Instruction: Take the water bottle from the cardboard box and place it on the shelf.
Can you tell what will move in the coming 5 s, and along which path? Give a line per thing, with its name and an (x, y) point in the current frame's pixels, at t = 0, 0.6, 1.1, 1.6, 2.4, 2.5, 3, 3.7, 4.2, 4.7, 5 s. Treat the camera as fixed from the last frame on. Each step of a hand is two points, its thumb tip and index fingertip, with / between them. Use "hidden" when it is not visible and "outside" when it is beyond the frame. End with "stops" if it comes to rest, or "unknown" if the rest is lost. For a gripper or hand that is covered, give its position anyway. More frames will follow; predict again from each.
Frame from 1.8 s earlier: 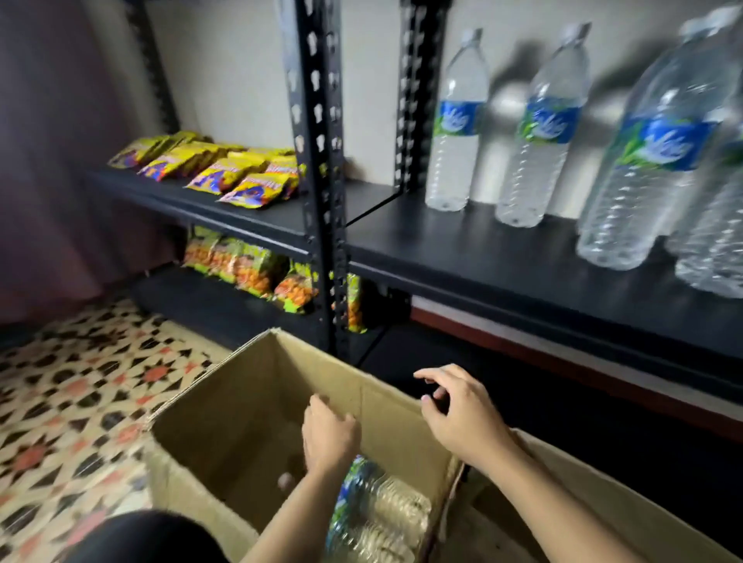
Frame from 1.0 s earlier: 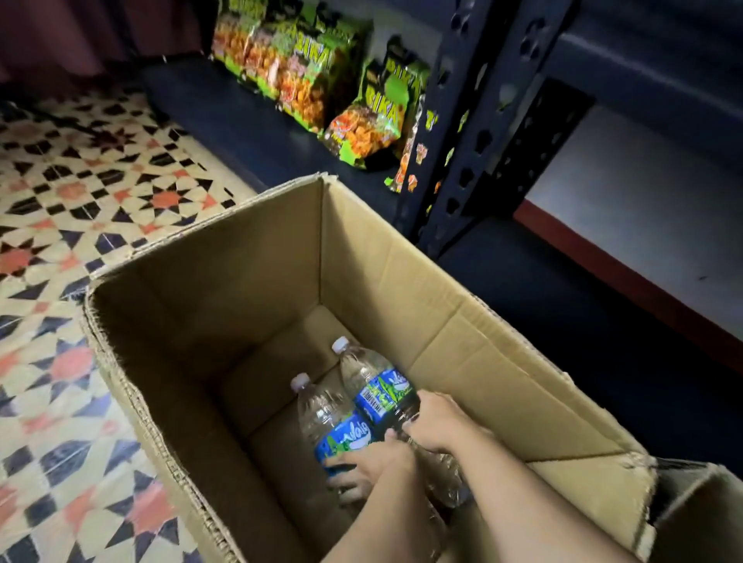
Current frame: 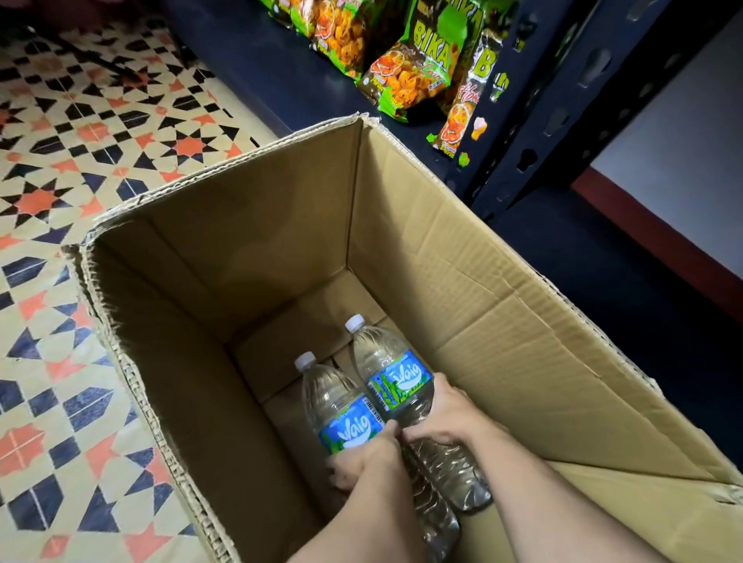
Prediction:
clear water bottle with blue label: (368, 449) (346, 375) hidden hidden hidden hidden hidden hidden hidden hidden hidden
clear water bottle with blue label: (416, 409) (446, 371) hidden hidden hidden hidden hidden hidden hidden hidden hidden
left hand: (402, 416)/(352, 455) (383, 331)/(313, 361) unknown
right hand: (399, 438)/(426, 390) (417, 388)/(453, 344) unknown

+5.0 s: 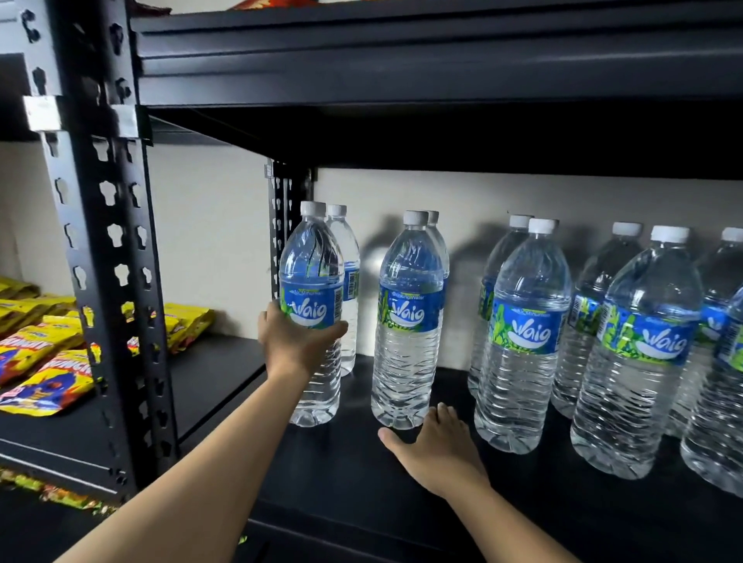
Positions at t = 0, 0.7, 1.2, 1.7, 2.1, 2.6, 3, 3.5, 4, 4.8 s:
left hand: (344, 321)/(297, 304) (337, 373)/(293, 345) (335, 381)/(292, 357) (332, 388)/(292, 362) (331, 387)/(289, 359) (332, 406)/(274, 367) (318, 445)/(301, 421) outside unknown
right hand: (383, 425)/(435, 399) (389, 417)/(432, 396) (389, 418)/(432, 398) (389, 418)/(431, 400) (388, 419)/(426, 406) (389, 422)/(417, 420) (422, 455)/(429, 450) outside unknown

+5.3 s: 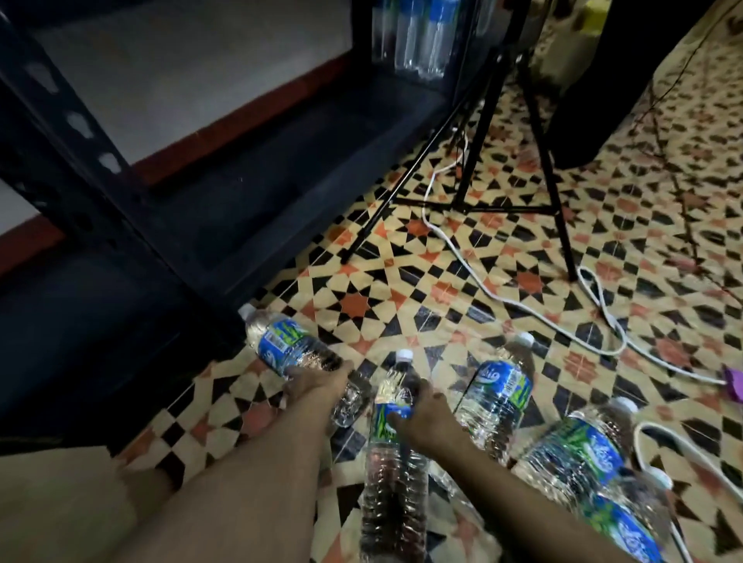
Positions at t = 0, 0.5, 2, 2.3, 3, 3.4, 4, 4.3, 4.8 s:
clear water bottle with blue label: (308, 362) (295, 377) (274, 332) outside hidden hidden hidden hidden hidden
clear water bottle with blue label: (396, 455) (392, 451) (410, 328) hidden hidden hidden hidden hidden hidden
left hand: (353, 360)/(289, 376) (326, 411)/(289, 399) (311, 349)/(250, 317) (40, 213)/outside unknown
right hand: (385, 416)/(419, 382) (364, 436)/(420, 362) (359, 328)/(438, 288) (166, 226)/(367, 92) unknown

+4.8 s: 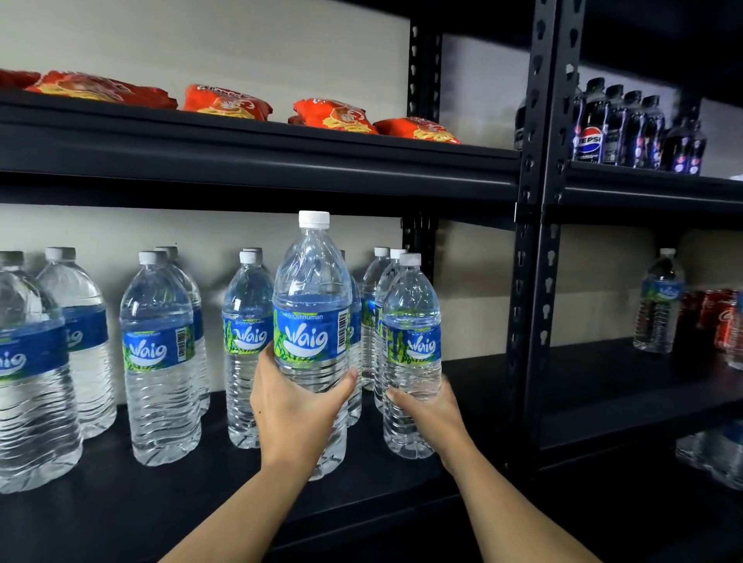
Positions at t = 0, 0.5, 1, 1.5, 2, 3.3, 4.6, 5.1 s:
clear water bottle with blue label: (312, 346) (307, 345) (317, 356) (339, 346) (348, 357) (345, 354) hidden hidden
left hand: (359, 367)/(285, 338) (353, 366)/(290, 343) (359, 378)/(294, 352) (380, 365)/(314, 343) (391, 389)/(324, 355) (382, 430)/(333, 415) unknown
right hand: (387, 395)/(414, 372) (390, 390)/(417, 367) (392, 387)/(423, 364) (400, 440)/(421, 415) (401, 442)/(429, 407) (399, 438)/(427, 418) unknown

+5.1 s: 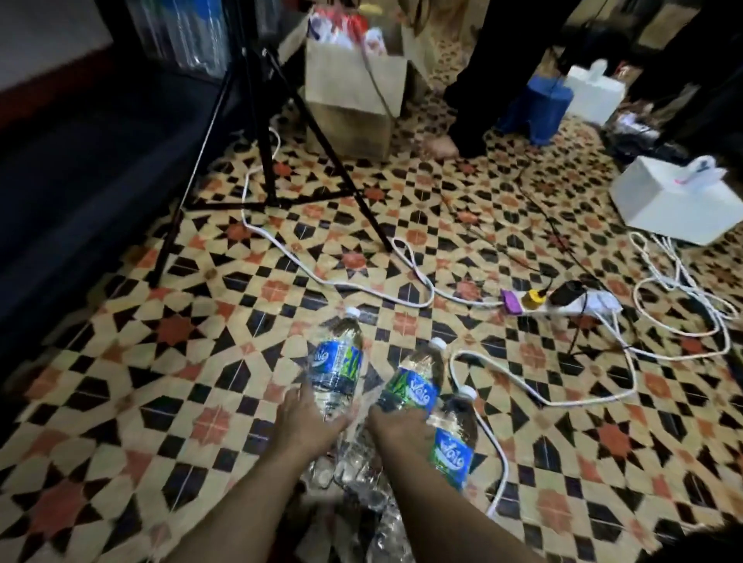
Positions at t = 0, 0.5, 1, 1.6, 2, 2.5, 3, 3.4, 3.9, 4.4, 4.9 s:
clear water bottle with blue label: (330, 392) (297, 406) (281, 443) (279, 442) (238, 447) outside hidden hidden hidden hidden hidden
clear water bottle with blue label: (385, 452) (369, 428) (347, 457) (343, 457) (343, 448) (103, 356) hidden hidden hidden hidden hidden
left hand: (354, 405)/(301, 369) (297, 429)/(270, 396) (303, 445)/(254, 442) (303, 459)/(255, 432) (272, 445)/(234, 453) outside unknown

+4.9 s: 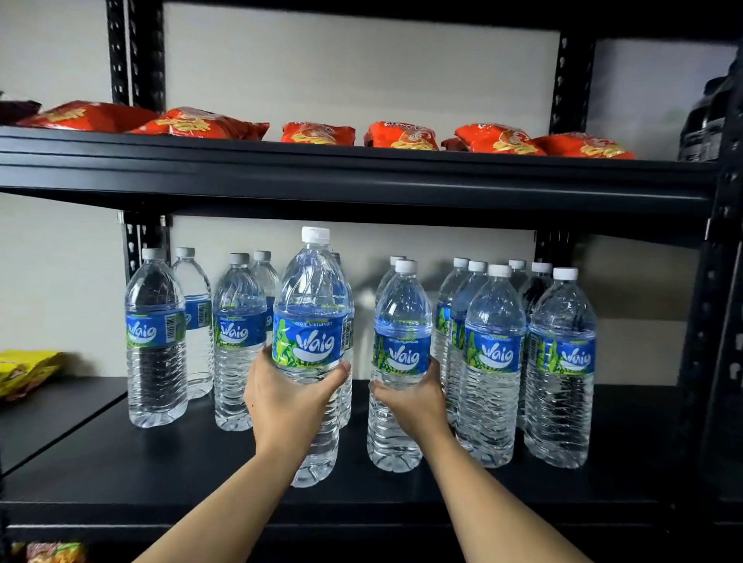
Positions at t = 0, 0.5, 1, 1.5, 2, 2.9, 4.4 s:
clear water bottle with blue label: (310, 355) (312, 361) (318, 354) (324, 363) (323, 362) (327, 360) (342, 387)
clear water bottle with blue label: (401, 366) (400, 366) (401, 365) (400, 364) (400, 364) (399, 366) (416, 378)
left hand: (348, 360)/(292, 349) (348, 365)/(292, 355) (355, 358)/(303, 349) (356, 370)/(308, 358) (345, 446)/(309, 395) (351, 437)/(317, 414) outside
right hand: (369, 389)/(406, 365) (369, 386)/(414, 359) (372, 466)/(398, 430) (372, 472)/(398, 433) (382, 470)/(404, 436) (381, 469)/(403, 436) outside

